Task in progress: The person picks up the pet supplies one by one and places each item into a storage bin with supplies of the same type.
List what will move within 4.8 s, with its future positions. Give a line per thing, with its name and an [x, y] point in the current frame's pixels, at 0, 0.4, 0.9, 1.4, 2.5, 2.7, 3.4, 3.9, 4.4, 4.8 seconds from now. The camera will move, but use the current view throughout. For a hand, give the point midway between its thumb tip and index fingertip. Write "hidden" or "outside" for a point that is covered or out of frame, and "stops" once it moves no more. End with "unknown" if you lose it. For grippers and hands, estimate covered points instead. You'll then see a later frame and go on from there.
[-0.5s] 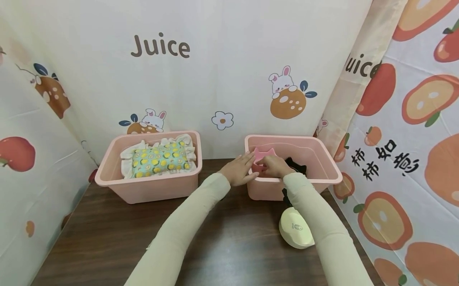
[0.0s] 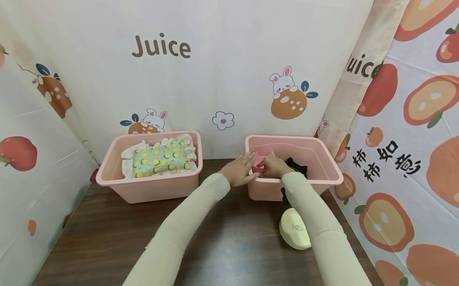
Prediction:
right hand: [260, 174] [260, 177] [261, 178] [265, 180] [265, 181] [265, 182] [264, 184] [261, 181] [260, 175] [267, 169]

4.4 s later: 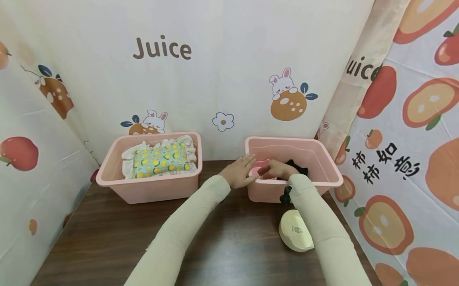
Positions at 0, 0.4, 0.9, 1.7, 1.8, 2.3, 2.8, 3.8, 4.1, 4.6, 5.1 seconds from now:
right hand: [260, 177] [267, 170] [279, 175] [298, 211] [297, 219] [289, 244] [287, 245] [288, 244] [289, 249] [290, 255] [284, 252]

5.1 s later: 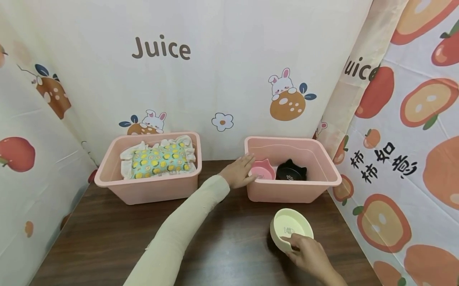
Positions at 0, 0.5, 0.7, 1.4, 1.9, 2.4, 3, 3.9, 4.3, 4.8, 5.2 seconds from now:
pale yellow pet bowl: [292, 230] [294, 220] [295, 212] [297, 177] [290, 160] [282, 153] [271, 154] [265, 162] [262, 164] stops
right hand: [284, 251] [287, 243] [289, 236] [290, 199] [283, 179] [277, 170] [269, 169] [265, 175] [262, 179] stops

